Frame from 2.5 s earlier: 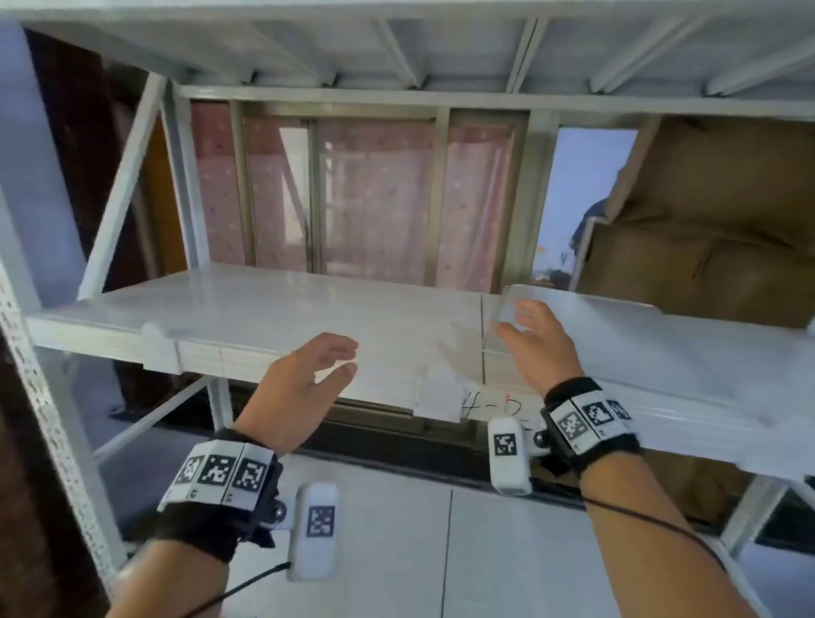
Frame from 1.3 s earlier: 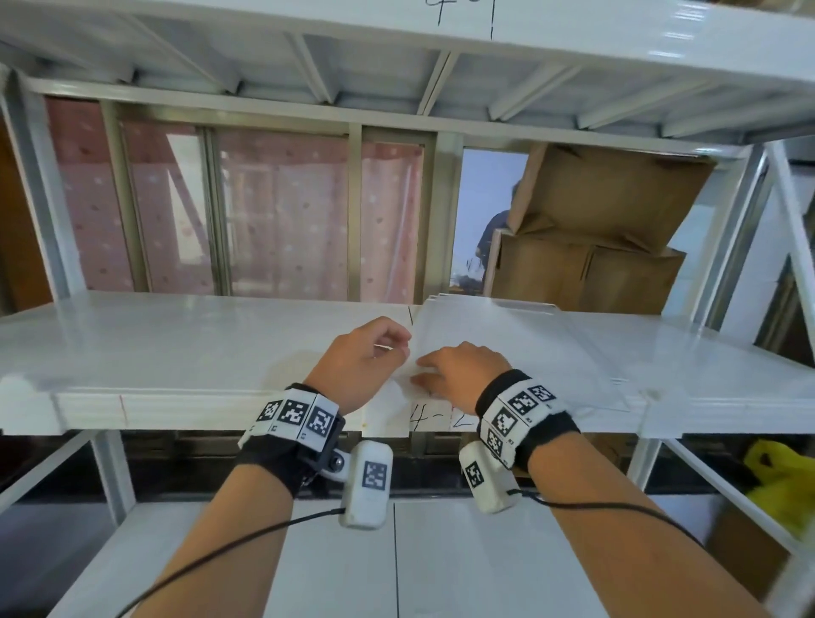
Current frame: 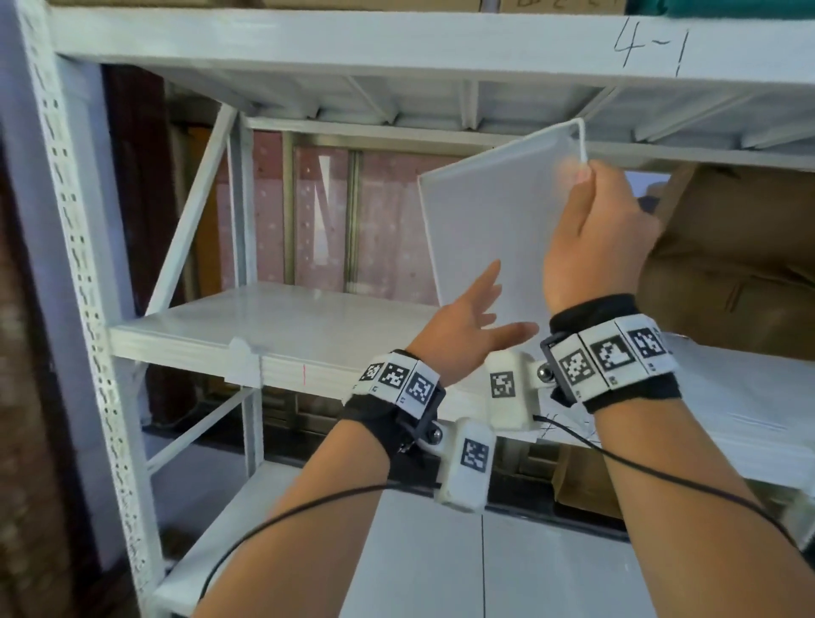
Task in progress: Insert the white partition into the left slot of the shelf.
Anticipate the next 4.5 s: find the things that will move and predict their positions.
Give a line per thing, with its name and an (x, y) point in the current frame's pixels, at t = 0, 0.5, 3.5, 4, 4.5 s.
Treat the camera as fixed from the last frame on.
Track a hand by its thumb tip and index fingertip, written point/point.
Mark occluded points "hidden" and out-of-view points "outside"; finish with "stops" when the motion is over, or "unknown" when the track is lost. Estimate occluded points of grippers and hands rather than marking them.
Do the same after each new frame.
white translucent partition: (499, 236) (377, 193) (265, 228) (249, 220) (259, 232)
left hand: (540, 328)/(499, 261) (435, 308)/(405, 215) unknown
right hand: (589, 170)/(572, 173) (447, 146)/(429, 145) (244, 200)/(248, 135) (241, 184)/(246, 112) (249, 184)/(254, 139)

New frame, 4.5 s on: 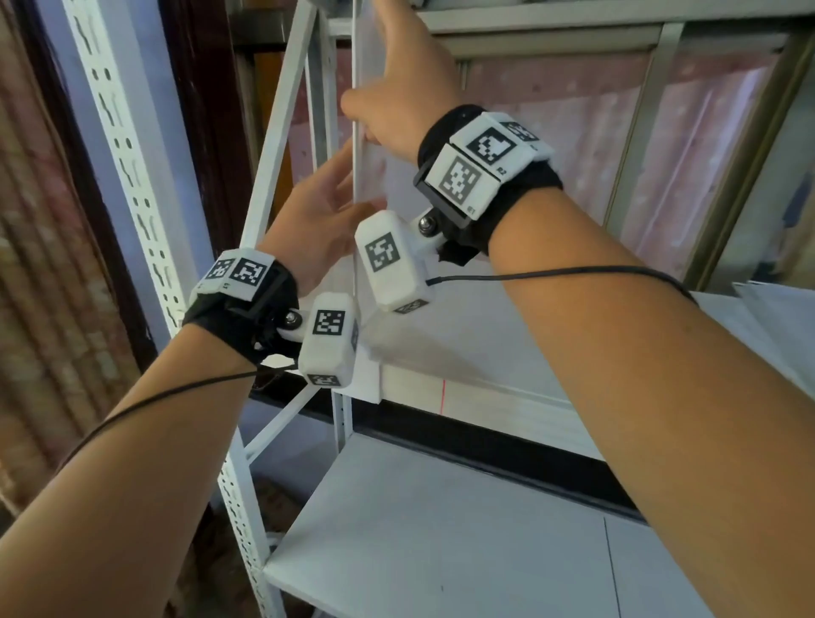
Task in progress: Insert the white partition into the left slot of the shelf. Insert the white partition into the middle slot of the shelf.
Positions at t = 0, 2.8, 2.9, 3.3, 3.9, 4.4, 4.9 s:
white translucent partition: (379, 178) hidden (408, 172) (408, 186) stops

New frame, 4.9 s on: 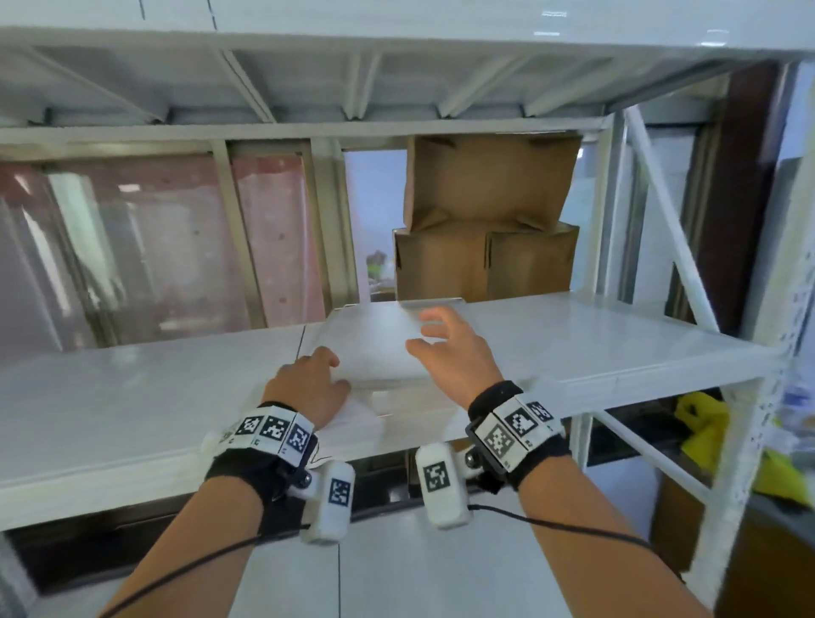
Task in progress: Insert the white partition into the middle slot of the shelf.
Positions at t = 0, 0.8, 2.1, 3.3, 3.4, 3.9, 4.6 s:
white translucent partition: (388, 344) (388, 344) (307, 251) (224, 240) (219, 236) (217, 236) (210, 238)
left hand: (343, 381)/(337, 362) (336, 373)/(324, 353) (276, 339)/(265, 360) (222, 335)/(207, 370) (217, 335)/(196, 369) (219, 348)/(200, 378) (216, 354)/(201, 380)
right hand: (409, 340)/(415, 316) (444, 325)/(452, 309) (293, 236)/(290, 215) (192, 285)/(214, 204) (189, 280)/(209, 199) (194, 296)/(206, 212) (193, 305)/(179, 276)

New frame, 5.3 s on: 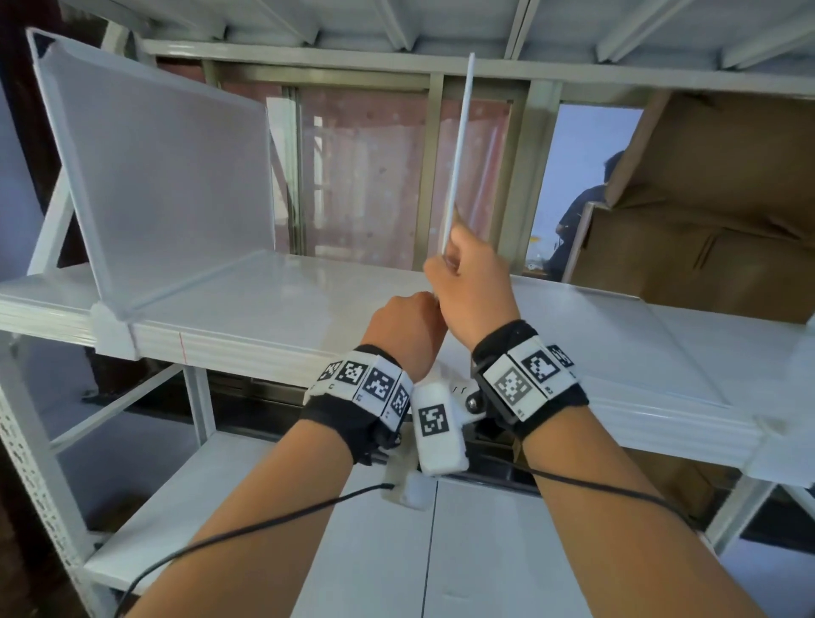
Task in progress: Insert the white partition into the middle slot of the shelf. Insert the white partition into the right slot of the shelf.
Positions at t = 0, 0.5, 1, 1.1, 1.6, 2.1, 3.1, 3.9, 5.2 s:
white translucent partition: (455, 198) (454, 190) (454, 204) (448, 221) stops
white translucent partition: (605, 342) (605, 342) (605, 342) (605, 342) (605, 342) (642, 343) (744, 275) outside outside
left hand: (427, 316)/(426, 325) (436, 311)/(425, 324) (462, 312)/(442, 267) (476, 296)/(442, 247) (641, 362)/(622, 337) (688, 435)/(656, 386) (688, 397)/(645, 319) outside outside
right hand: (441, 260)/(427, 235) (429, 255)/(455, 198) (495, 282)/(508, 234) (522, 287)/(535, 242) (684, 327)/(691, 290) (731, 344)/(737, 312) outside outside outside

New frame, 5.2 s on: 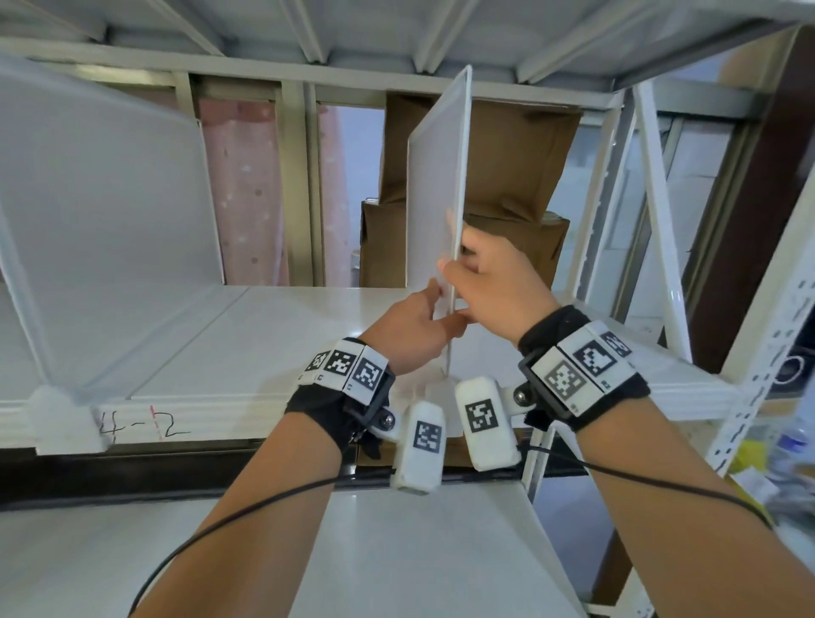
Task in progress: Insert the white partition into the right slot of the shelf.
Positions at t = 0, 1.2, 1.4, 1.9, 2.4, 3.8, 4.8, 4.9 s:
white translucent partition: (439, 210) (443, 203) (446, 203) (440, 204) (447, 203) (436, 211) (438, 228) (438, 228)
left hand: (472, 314)/(456, 294) (464, 304)/(447, 285) (471, 306)/(456, 286) (463, 318)/(434, 356) (463, 324)/(444, 342) (453, 352)/(431, 382) (437, 414)/(434, 359) (436, 416)/(435, 359)
right hand: (442, 256)/(450, 249) (441, 244)/(456, 245) (445, 246)/(446, 257) (446, 248)/(457, 273) (457, 256)/(456, 274) (443, 285)/(449, 314) (481, 441)/(468, 435) (471, 434)/(466, 436)

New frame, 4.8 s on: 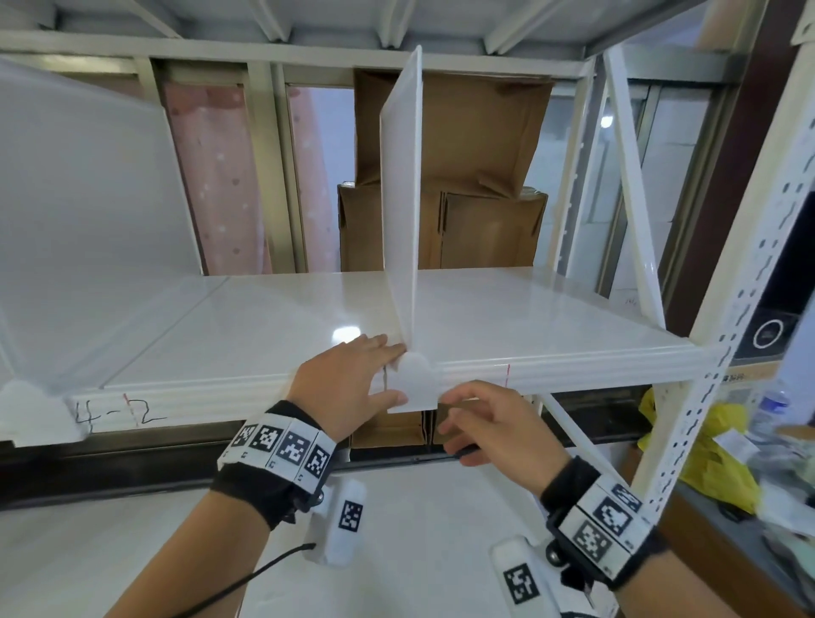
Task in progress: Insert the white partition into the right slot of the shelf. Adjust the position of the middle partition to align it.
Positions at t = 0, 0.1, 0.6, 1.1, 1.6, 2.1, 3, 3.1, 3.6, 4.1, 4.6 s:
white translucent partition: (402, 204) (402, 204) (396, 210) (393, 208) (398, 202) (401, 203) (433, 201) (435, 199) (477, 200) stops
white plastic slot clip: (411, 382) (412, 383) (411, 384) (408, 385) (413, 383) (415, 383) (446, 380) (450, 378) (490, 375) (492, 375) (484, 377)
left hand: (410, 388)/(407, 335) (409, 390)/(407, 336) (405, 393)/(406, 339) (380, 412)/(390, 348) (375, 399)/(390, 350) (376, 398)/(390, 345) (401, 393)/(416, 342) (405, 392)/(422, 342) (443, 400)/(458, 340) (469, 414)/(459, 352) (457, 419)/(452, 356)
right hand: (453, 412)/(441, 407) (444, 406)/(439, 408) (435, 390)/(433, 406) (426, 411)/(433, 407) (436, 388)/(443, 390) (441, 389)/(439, 405) (494, 395)/(488, 394) (504, 390)/(490, 387) (547, 386)/(535, 385) (546, 402)/(539, 392) (541, 401)/(536, 394)

